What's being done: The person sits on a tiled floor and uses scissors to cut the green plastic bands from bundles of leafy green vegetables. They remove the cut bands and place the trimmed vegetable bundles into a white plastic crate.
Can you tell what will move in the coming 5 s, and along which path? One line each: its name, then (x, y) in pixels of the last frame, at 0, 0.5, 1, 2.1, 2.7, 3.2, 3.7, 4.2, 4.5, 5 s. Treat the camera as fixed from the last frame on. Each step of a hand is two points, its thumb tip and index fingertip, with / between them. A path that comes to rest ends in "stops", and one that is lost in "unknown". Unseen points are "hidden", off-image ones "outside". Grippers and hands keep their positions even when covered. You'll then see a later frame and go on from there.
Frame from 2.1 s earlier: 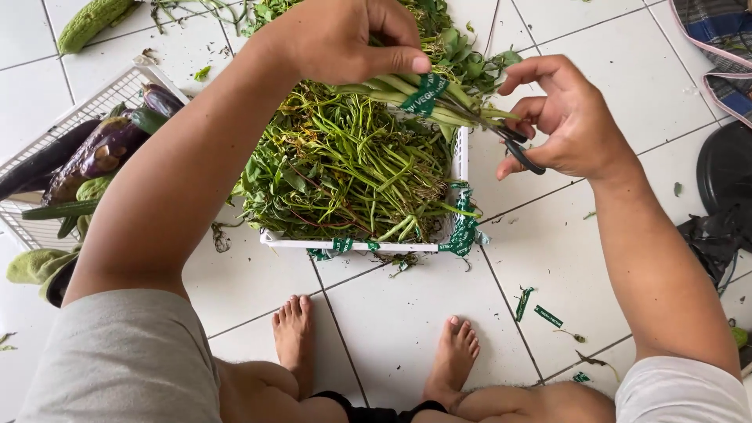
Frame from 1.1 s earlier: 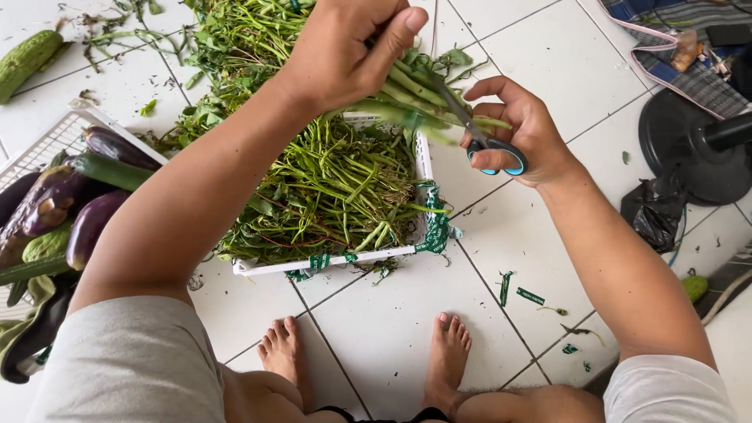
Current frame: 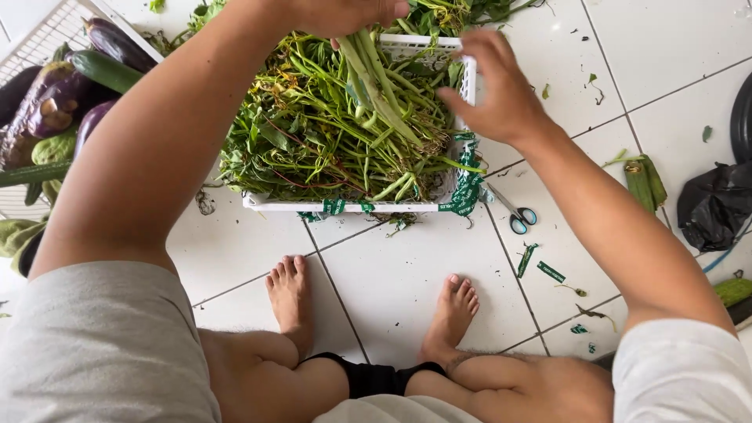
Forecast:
bundle of pale green stalks: (374, 82) (355, 96) (340, 96) (377, 120) (377, 120) hidden hidden hidden hidden hidden
green printed plastic band: (358, 94) (373, 90) (395, 92) (457, 49) (455, 64) (443, 77) (496, 59) (492, 141) (498, 147) (487, 143)
left hand: (410, 18)/(399, 28) (394, 30)/(371, 40) (379, 55)/(368, 50) (438, 64)/(428, 65) (403, 40)/(390, 46) (430, 86)/(421, 94) (410, 126)/(412, 109) (401, 127)/(414, 123) (403, 132)/(416, 126) (405, 135)/(413, 129)
right hand: (444, 92)/(455, 55) (370, 128)/(365, 117) (395, 97)/(408, 90) (448, 51)/(429, 77) (462, 51)/(453, 79) (440, 81)/(437, 92) (490, 75)/(496, 75) (499, 125)/(494, 125) (503, 129)/(501, 128) (475, 106)/(500, 126)

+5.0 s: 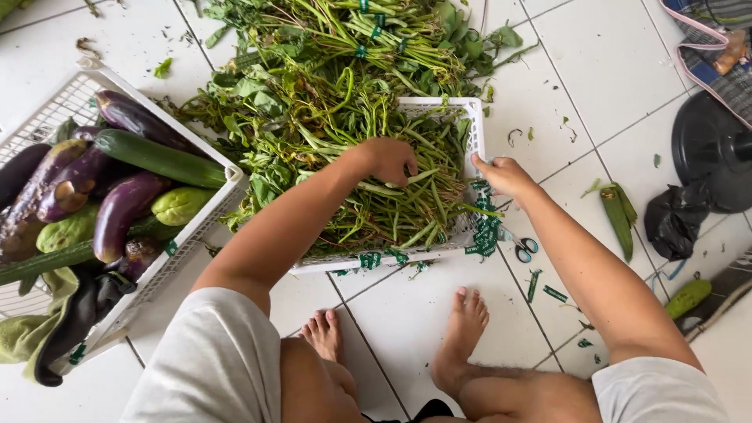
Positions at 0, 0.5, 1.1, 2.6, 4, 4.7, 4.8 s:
black and blue scissors: (519, 243) (519, 243) hidden (515, 274) (557, 144) (512, 198) (511, 197)
bundle of thin leafy green stems: (335, 41) (335, 41) (333, 30) (555, 163) (434, 115) (437, 120) (444, 122)
green printed plastic band: (361, 52) (361, 52) (359, 43) (538, 181) (414, 140) (415, 148) (420, 150)
left hand: (406, 182)/(411, 175) (402, 173)/(399, 169) (397, 167)/(387, 161) (512, 186)/(520, 161) (413, 168)/(395, 103) stops
right hand: (468, 154)/(488, 167) (412, 85)/(437, 95) (360, 52)/(366, 44) (511, 289)/(522, 284) (563, 166)/(553, 126) (520, 210)/(509, 183) (515, 210)/(504, 182)

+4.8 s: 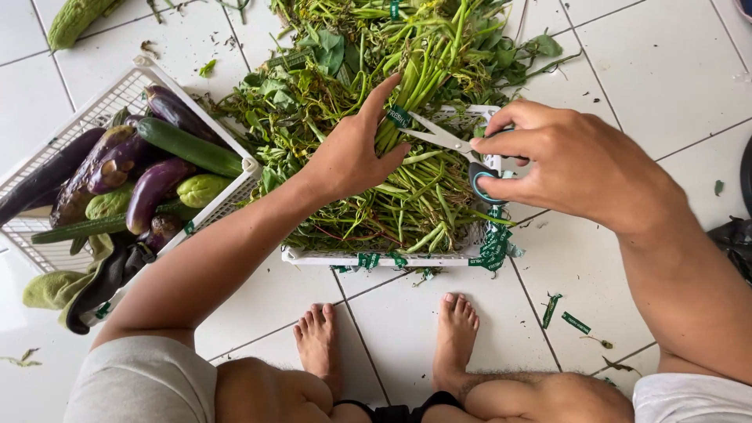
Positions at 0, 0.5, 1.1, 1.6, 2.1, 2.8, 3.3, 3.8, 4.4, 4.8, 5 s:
black and blue scissors: (468, 153) (473, 154) (481, 166) (478, 181) (622, 213) hidden hidden hidden hidden hidden hidden
bundle of thin leafy green stems: (417, 85) (440, 74) (446, 79) (444, 82) (412, 127) (440, 133) (472, 121) (475, 107) (485, 86) (479, 86) (476, 91)
green printed plastic band: (399, 116) (409, 114) (419, 111) (407, 104) hidden hidden hidden (448, 138) (445, 146) (443, 153) (443, 156)
left hand: (401, 146)/(392, 73) (406, 145)/(411, 78) (410, 140)/(416, 68) (404, 137)/(408, 67) (384, 142)/(374, 158) (424, 170)/(424, 154) (435, 145)/(438, 155) (427, 137)/(431, 127) (445, 153)/(430, 146) (440, 149)/(432, 146) (437, 147)/(429, 147)
right hand: (494, 182)/(484, 152) (478, 180)/(490, 147) (506, 199)/(523, 188) (516, 208)/(526, 205) (628, 231)/(636, 220) (421, 135)/(411, 171) (439, 125)/(430, 133) (461, 112)/(436, 119) (447, 110)/(440, 98) (443, 115)/(439, 109) (444, 113)/(437, 103)

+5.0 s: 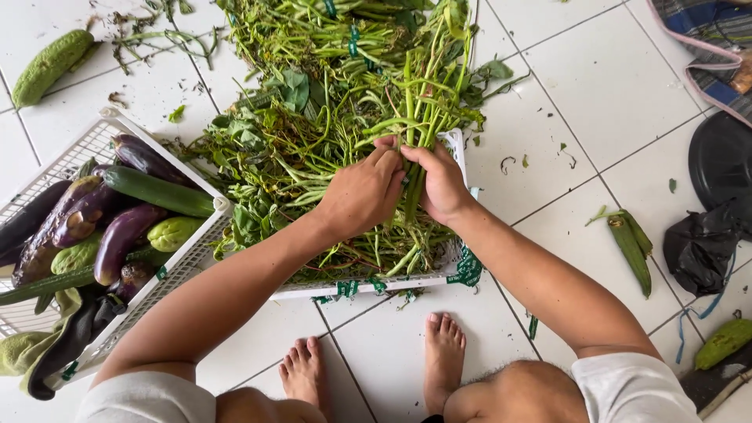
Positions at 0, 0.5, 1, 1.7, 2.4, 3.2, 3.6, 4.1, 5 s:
bundle of thin leafy green stems: (425, 122) (413, 124) (406, 119) (403, 120) (413, 120) (352, 183) (328, 163) stops
green printed plastic band: (405, 182) (415, 180) (415, 188) (412, 189) (403, 174) (330, 119) (393, 193) (434, 202) (472, 181)
left hand: (400, 174)/(393, 175) (402, 192)/(416, 171) (406, 204)/(417, 177) (406, 189)/(401, 184) (392, 165)/(389, 164) (335, 132)/(325, 114) (383, 208)/(399, 173) (406, 236)/(411, 202) (383, 188)/(385, 183)
right hand: (401, 144)/(395, 134) (430, 152)/(402, 141) (425, 158)/(408, 151) (405, 158)/(383, 125) (416, 142)/(407, 140) (369, 229)/(354, 190) (412, 185)/(388, 180) (452, 196)/(455, 188) (475, 182)/(484, 146)

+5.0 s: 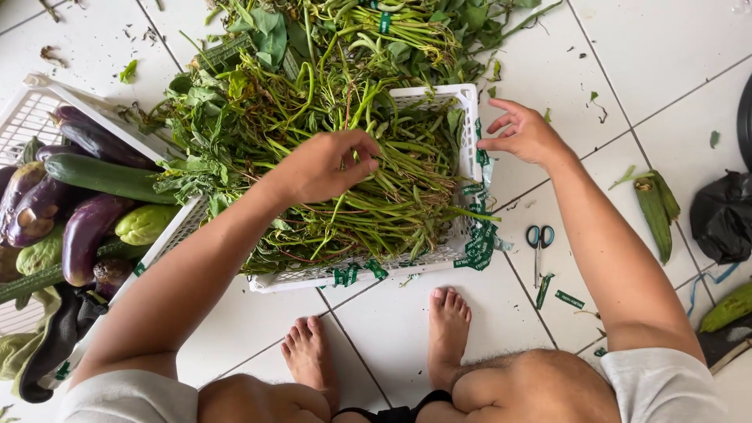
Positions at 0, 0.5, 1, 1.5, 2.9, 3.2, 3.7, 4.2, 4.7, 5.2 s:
black and blue scissors: (538, 247) (538, 247) (538, 247) (538, 247) (538, 247) (538, 247) (538, 247) (538, 247) (528, 251) (527, 178)
bundle of broad-leaved greens: (365, 19) outside outside outside (372, 7) outside (490, 152) (568, 206) (577, 184) (409, 119)
green printed plastic band: (384, 22) outside outside outside (399, 24) outside hidden hidden hidden (393, 188)
left hand: (373, 166)/(376, 159) (327, 128)/(351, 132) (341, 138)/(357, 134) (334, 165)/(348, 164) (312, 171)/(321, 168) (335, 165)/(343, 163) (425, 173)/(401, 206) (462, 203)/(429, 228) (453, 196)/(433, 208) (360, 169)/(367, 129)
right hand: (481, 149)/(492, 103) (420, 39)/(425, 4) (424, 24)/(422, 4) (448, 15)/(439, 21) (400, 50)/(409, 48) outside (491, 195)/(492, 197) (514, 309)/(526, 291) (521, 279)/(527, 279) (554, 199)/(539, 183)

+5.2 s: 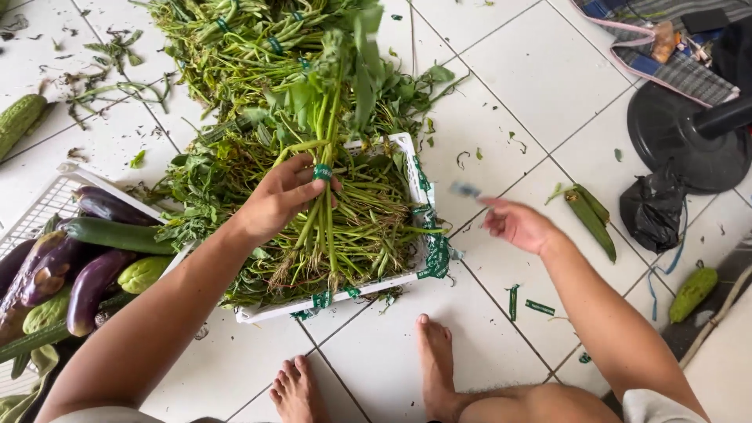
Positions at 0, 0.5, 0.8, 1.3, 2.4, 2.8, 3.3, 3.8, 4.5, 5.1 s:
black and blue scissors: (470, 194) (517, 120) (420, 126) (348, 156) (354, 147) (404, 151) (477, 228) hidden hidden hidden
bundle of broad-leaved greens: (329, 129) (290, 142) (283, 146) (308, 149) (332, 149) (321, 143) (350, 152) (365, 166) (351, 216) (351, 216)
green printed plastic band: (322, 172) (299, 173) (298, 177) (314, 189) (330, 200) (310, 186) hidden hidden (319, 187) hidden
left hand: (316, 187)/(322, 161) (290, 184)/(310, 146) (295, 153)/(304, 158) (301, 158)/(332, 173) (324, 170)/(341, 162) (330, 189)/(332, 162) (327, 187)/(332, 179) (341, 203)/(336, 211) (311, 184)/(308, 177) (369, 261)/(366, 235)
right hand: (497, 208)/(483, 198) (519, 105)/(521, 100) (447, 112)/(423, 108) (396, 155)/(370, 123) (371, 128)/(359, 136) (404, 151)/(399, 152) (474, 201)/(487, 186) (362, 209)/(337, 196) (341, 206)/(342, 151) (429, 215)/(423, 205)

